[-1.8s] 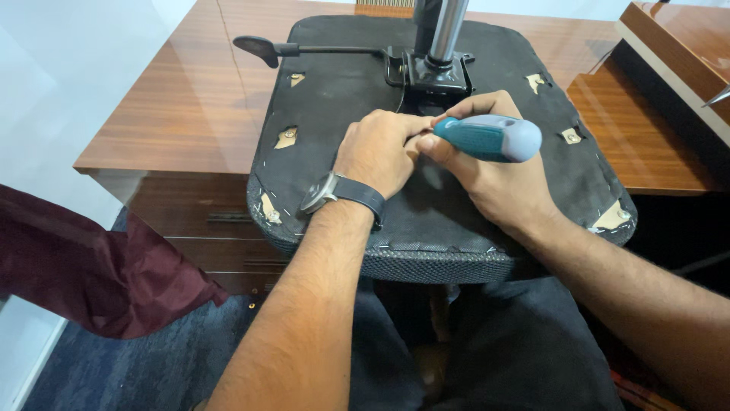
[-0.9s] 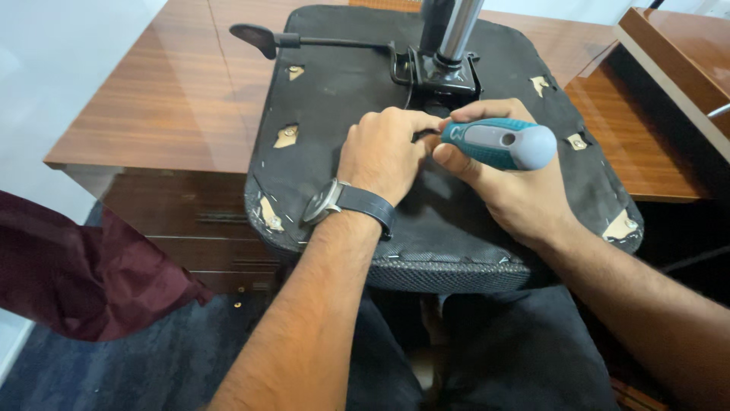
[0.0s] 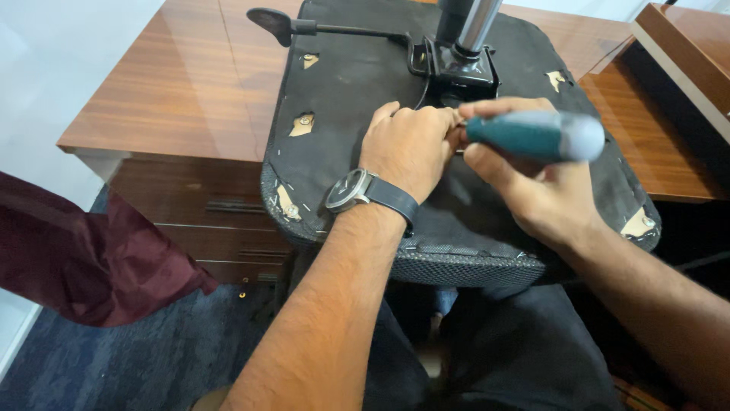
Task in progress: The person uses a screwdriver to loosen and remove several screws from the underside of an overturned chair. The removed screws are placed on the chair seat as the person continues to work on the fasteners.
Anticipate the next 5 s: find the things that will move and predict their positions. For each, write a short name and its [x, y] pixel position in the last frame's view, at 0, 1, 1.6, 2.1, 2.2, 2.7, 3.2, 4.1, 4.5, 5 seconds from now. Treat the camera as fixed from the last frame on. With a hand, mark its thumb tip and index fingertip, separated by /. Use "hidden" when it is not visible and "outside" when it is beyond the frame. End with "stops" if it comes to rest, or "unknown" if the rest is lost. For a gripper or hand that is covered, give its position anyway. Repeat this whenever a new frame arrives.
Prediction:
teal and grey screwdriver: [519, 135] [524, 118] [534, 129] [540, 114] [537, 112] [547, 109] [555, 106] [552, 119] [550, 116] [538, 129]
left hand: [457, 134]/[463, 124] [466, 127]/[471, 109] [477, 130]/[484, 111] [471, 125]/[477, 102] [468, 128]/[476, 105] [465, 128]/[477, 104] [478, 126]/[485, 96] [471, 125]/[484, 103] [470, 124]/[480, 110] [462, 130]/[477, 114]
right hand: [474, 155]/[485, 109] [482, 149]/[491, 110] [477, 136]/[506, 100] [486, 129]/[504, 102] [490, 141]/[501, 103] [495, 130]/[501, 98] [499, 121]/[502, 96] [487, 132]/[495, 115] [485, 135]/[495, 110] [473, 143]/[506, 107]

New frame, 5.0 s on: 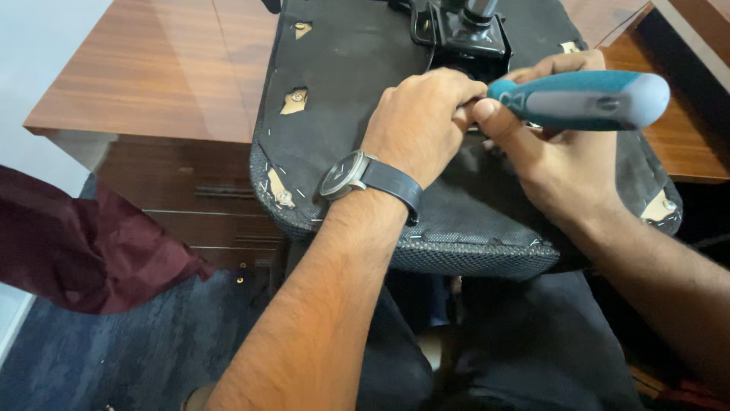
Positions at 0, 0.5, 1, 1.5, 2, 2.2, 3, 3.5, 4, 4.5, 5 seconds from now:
teal and grey screwdriver: [563, 99] [555, 88] [554, 84] [574, 89] [553, 96] [558, 89] [545, 97] [553, 77] [552, 102] [548, 89] [548, 92]
left hand: [475, 102]/[493, 85] [476, 98]/[484, 78] [481, 97]/[489, 75] [479, 94]/[494, 69] [473, 101]/[485, 86] [471, 100]/[481, 75] [473, 100]/[480, 87] [472, 97]/[477, 88] [472, 102]/[478, 80] stops
right hand: [489, 117]/[526, 75] [492, 116]/[509, 67] [494, 114]/[505, 80] [497, 110]/[519, 70] [484, 119]/[498, 77] [487, 107]/[492, 85] [488, 126]/[503, 71] [504, 112]/[515, 78] [488, 117]/[492, 88] [487, 119]/[494, 76] [486, 115]/[489, 95]

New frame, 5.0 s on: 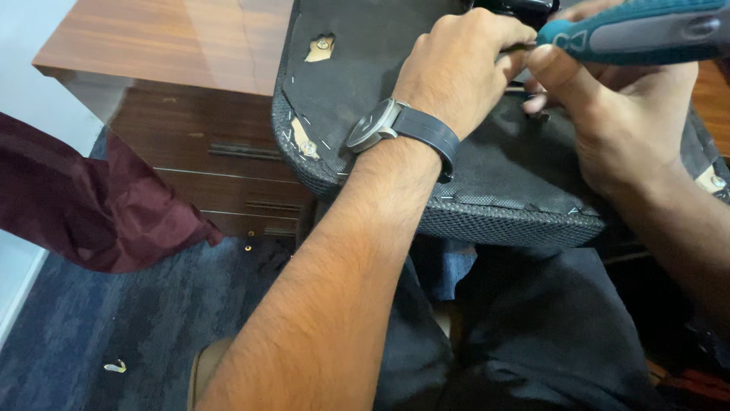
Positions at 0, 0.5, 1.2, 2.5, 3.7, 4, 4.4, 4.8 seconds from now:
teal and grey screwdriver: [622, 33] [603, 33] [605, 27] [593, 10] outside outside [627, 17] [627, 22]
left hand: [522, 53]/[532, 32] [517, 55]/[535, 29] [528, 52]/[533, 42] [529, 56]/[540, 21] [541, 39]/[538, 32] [529, 39]/[538, 17] [532, 49]/[530, 39] [526, 52]/[533, 37]
right hand: [542, 62]/[548, 39] [554, 65]/[555, 41] [554, 66]/[549, 49] [570, 51]/[572, 26] [562, 39]/[567, 6] [569, 37]/[563, 4] [550, 57]/[554, 16] [554, 66]/[563, 26]

